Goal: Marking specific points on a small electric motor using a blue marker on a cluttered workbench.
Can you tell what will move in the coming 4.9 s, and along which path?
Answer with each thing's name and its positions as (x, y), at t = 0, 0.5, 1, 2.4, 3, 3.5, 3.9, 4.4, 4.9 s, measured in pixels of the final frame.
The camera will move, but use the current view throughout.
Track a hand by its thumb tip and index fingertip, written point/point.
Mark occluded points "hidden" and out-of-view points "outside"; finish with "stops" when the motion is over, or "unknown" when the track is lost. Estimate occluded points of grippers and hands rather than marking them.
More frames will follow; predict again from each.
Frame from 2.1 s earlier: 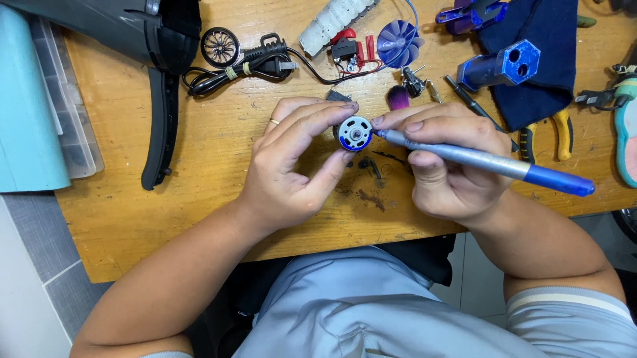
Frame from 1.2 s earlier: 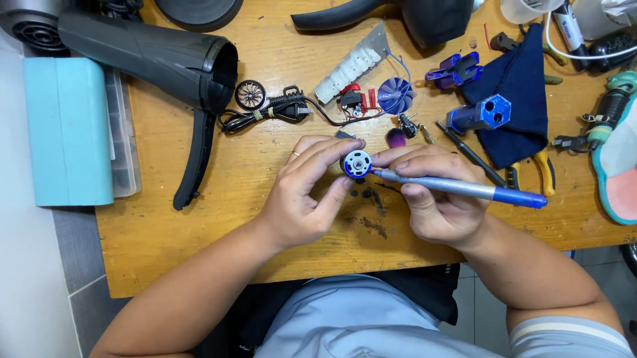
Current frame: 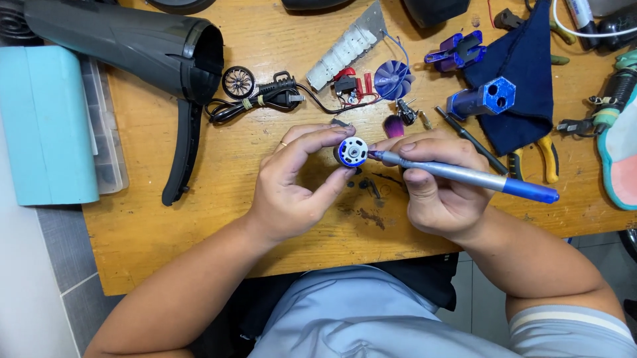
blue and silver marker pen: (464, 175) (464, 180) (462, 184) (463, 181) (458, 194) stops
right hand: (411, 170)/(408, 151) (406, 178)/(399, 159) (407, 184)/(400, 164) (411, 180)/(404, 161) (405, 192)/(401, 170) (408, 188)/(403, 167) (407, 196)/(398, 173) (407, 189)/(402, 168) (405, 189)/(400, 169)

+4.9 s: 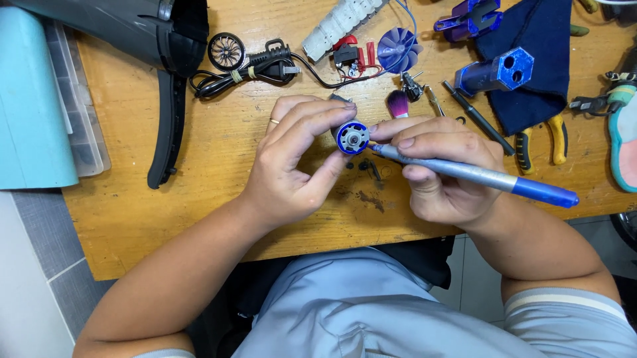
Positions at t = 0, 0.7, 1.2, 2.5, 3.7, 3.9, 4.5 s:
blue and silver marker pen: (474, 174) (482, 162) (482, 163) (475, 168) (474, 165) (471, 170) (469, 169)
right hand: (412, 171)/(407, 148) (420, 160)/(413, 139) (420, 162)/(409, 142) (412, 167)/(405, 143) (411, 160)/(405, 142) (414, 170)/(403, 148) (412, 171)/(402, 149)

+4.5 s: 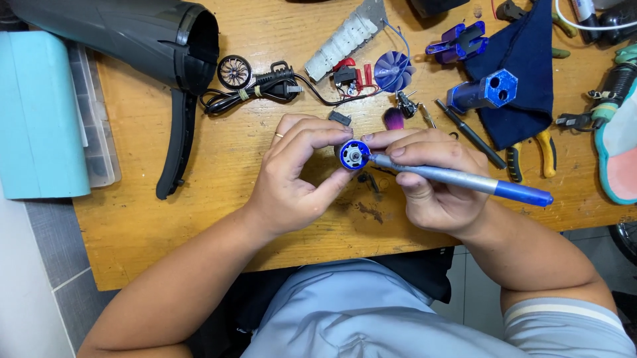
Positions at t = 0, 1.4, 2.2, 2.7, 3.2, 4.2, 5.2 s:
small cylindrical electric motor: (353, 154) (352, 160) (352, 162) stops
blue and silver marker pen: (459, 178) (460, 184) (461, 185) (465, 181) (454, 187) (456, 191) (444, 197)
left hand: (354, 165)/(348, 138) (355, 165)/(342, 144) (353, 166)/(339, 148) (354, 166)/(337, 148) (350, 165)/(333, 151) stops
right hand: (407, 180)/(397, 160) (403, 187)/(395, 165) (407, 184)/(398, 165) (409, 185)/(399, 163) (399, 191)/(391, 167) (399, 194)/(390, 172) (389, 198)/(382, 175)

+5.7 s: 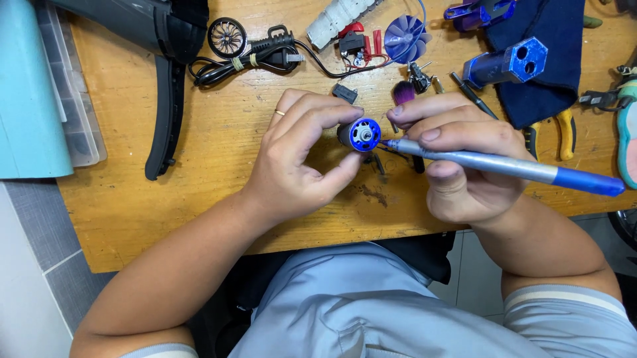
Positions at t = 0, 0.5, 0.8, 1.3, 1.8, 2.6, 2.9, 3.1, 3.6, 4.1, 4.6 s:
blue and silver marker pen: (502, 165) (485, 171) (474, 178) (473, 176) (476, 171) (474, 175) (478, 170) (476, 171) (475, 171) (478, 170) (480, 164)
left hand: (358, 148)/(357, 115) (356, 147)/(370, 112) (356, 147)/(370, 113) (356, 148)/(370, 114) (357, 147)/(370, 113) (357, 149)/(369, 113) (359, 148)/(371, 114) (358, 148)/(371, 114) (357, 149)/(373, 115) (360, 151)/(372, 114) (363, 159)/(363, 127)
right hand: (440, 170)/(430, 141) (419, 168)/(414, 143) (407, 173)/(403, 146) (405, 173)/(401, 147) (409, 162)/(407, 138) (404, 170)/(400, 147) (407, 166)/(403, 146) (407, 169)/(402, 148) (407, 168)/(402, 147) (408, 166)/(404, 145) (410, 160)/(408, 141)

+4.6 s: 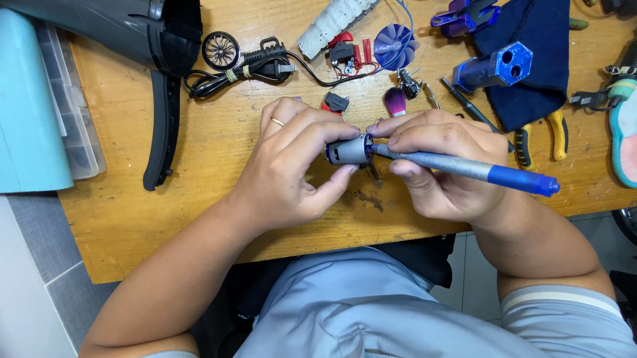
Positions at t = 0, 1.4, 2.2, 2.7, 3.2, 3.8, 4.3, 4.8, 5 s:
small cylindrical electric motor: (349, 150) (346, 150) (346, 141) (354, 142) (354, 141) (356, 140) (358, 138) (350, 142) (351, 141)
blue and silver marker pen: (465, 167) (459, 167) (463, 185) (476, 173) (476, 166) (478, 162) (483, 153) (468, 163) (468, 161)
left hand: (354, 165)/(353, 134) (354, 163)/(351, 132) (346, 158)/(348, 123) (345, 158)/(356, 126) (357, 166)/(358, 122) (356, 165)/(347, 128) (346, 155)/(357, 116) (360, 166)/(362, 118) (359, 169)/(355, 110)
right hand: (397, 165)/(395, 147) (395, 170)/(392, 152) (395, 173)/(394, 147) (411, 167)/(405, 141) (406, 160)/(403, 140) (408, 152)/(405, 134) (411, 147)/(407, 129) (397, 155)/(397, 136) (398, 154)/(397, 137)

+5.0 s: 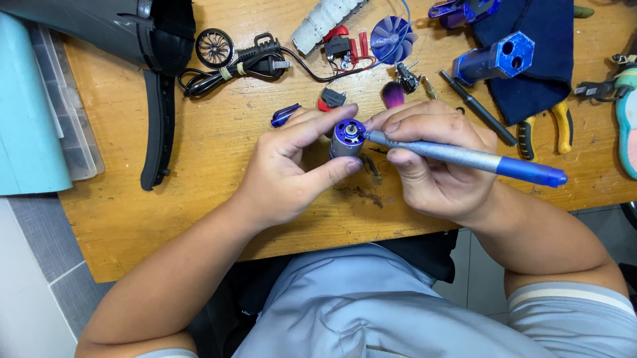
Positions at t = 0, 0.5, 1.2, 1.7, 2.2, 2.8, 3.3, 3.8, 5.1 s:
small cylindrical electric motor: (347, 138) (350, 137) (352, 140) (353, 147) (354, 155) (355, 154) (352, 151) (347, 149) (345, 150)
blue and silver marker pen: (465, 157) (471, 149) (476, 151) (484, 153) (488, 161) (481, 153) (466, 161) (460, 161) (467, 167)
left hand: (356, 166)/(351, 106) (352, 161)/(352, 122) (345, 159)/(360, 116) (345, 160)/(364, 122) (335, 154)/(363, 129) (328, 157)/(362, 133) (336, 162)/(360, 129) (341, 166)/(357, 127) (341, 167)/(358, 128)
right hand: (394, 150)/(392, 133) (399, 145)/(397, 127) (405, 146)/(400, 127) (404, 156)/(400, 138) (409, 169)/(403, 148) (401, 164)/(394, 144) (390, 168)/(386, 146) (387, 166)/(384, 146) (393, 171)/(389, 149)

